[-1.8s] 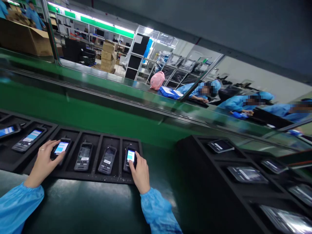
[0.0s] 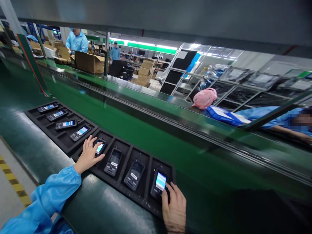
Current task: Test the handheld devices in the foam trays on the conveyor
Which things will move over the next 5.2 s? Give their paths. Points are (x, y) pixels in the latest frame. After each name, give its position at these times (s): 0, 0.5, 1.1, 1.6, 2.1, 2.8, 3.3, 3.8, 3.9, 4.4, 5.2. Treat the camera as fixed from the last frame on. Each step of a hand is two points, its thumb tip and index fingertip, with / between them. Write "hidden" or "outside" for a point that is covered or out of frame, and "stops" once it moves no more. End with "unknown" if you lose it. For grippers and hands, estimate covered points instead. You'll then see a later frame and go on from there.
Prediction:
left hand: (102, 153)/(101, 144) (96, 158)/(97, 154) (95, 158)/(97, 156) (95, 157)/(97, 156) (103, 151)/(103, 143) (99, 152)/(99, 146) (98, 155)/(99, 148) (111, 171)/(116, 167) (112, 173)/(117, 169) (111, 175)/(116, 169) (111, 175)/(114, 169)
right hand: (163, 191)/(164, 184) (163, 192)/(164, 184) (163, 192)/(164, 184) (162, 190)/(164, 184) (163, 191)/(164, 184) (163, 191)/(164, 184) (163, 191)/(165, 184) (143, 188)/(142, 179) (138, 190)/(136, 180) (137, 192)/(135, 182) (136, 193)/(134, 182)

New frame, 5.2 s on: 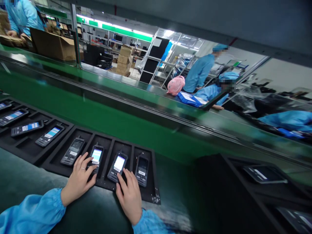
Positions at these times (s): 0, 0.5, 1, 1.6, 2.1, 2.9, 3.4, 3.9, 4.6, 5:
left hand: (94, 173)/(96, 167) (96, 171)/(96, 169) (95, 170)/(96, 168) (99, 160)/(99, 147) (101, 163)/(100, 152) (99, 163)/(99, 152) (95, 163)/(97, 157) (95, 164)/(98, 157) (94, 162)/(98, 156) (94, 162)/(98, 154)
right hand: (120, 183)/(118, 174) (120, 179)/(117, 175) (120, 178)/(117, 176) (119, 170)/(123, 159) (121, 171)/(125, 159) (120, 170)/(123, 160) (121, 170)/(123, 161) (123, 172)/(123, 164) stops

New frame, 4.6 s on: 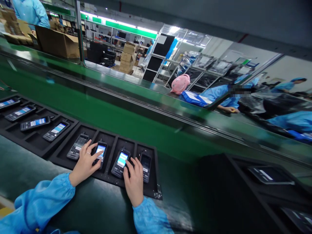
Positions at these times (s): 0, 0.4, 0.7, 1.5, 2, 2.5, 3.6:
black foam tray with four handheld devices: (31, 122) (31, 122) (31, 122) (31, 122) (25, 123) (20, 134) (95, 156)
left hand: (99, 158)/(103, 152) (98, 157)/(102, 150) (98, 157)/(101, 148) (87, 145)/(85, 135) (58, 144)/(58, 141) (78, 135)/(80, 132) (43, 132)/(42, 135)

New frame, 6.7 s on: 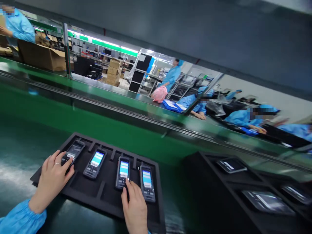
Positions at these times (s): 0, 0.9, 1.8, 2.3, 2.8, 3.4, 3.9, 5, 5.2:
left hand: (71, 164)/(72, 160) (70, 163)/(72, 159) (81, 156)/(79, 147) (79, 156)/(76, 146) (74, 156)/(73, 151) (74, 156)/(73, 153) (74, 155)/(72, 152) (68, 164)/(74, 159) (68, 163)/(73, 159)
right hand: (125, 189)/(126, 180) (125, 188)/(126, 179) (124, 188)/(126, 179) (125, 188)/(126, 180) (126, 186)/(128, 175) (121, 175)/(126, 164) (130, 176)/(129, 167) (127, 176)/(126, 169) (127, 176)/(127, 169)

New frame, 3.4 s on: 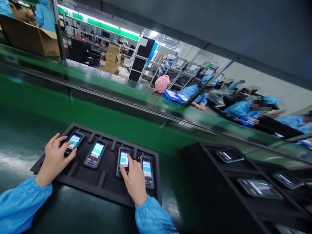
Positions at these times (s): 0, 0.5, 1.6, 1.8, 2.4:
left hand: (74, 147)/(72, 144) (73, 147)/(72, 144) (68, 155)/(74, 150) stops
right hand: (122, 165)/(127, 155) (130, 166)/(130, 158) (127, 166)/(127, 159) stops

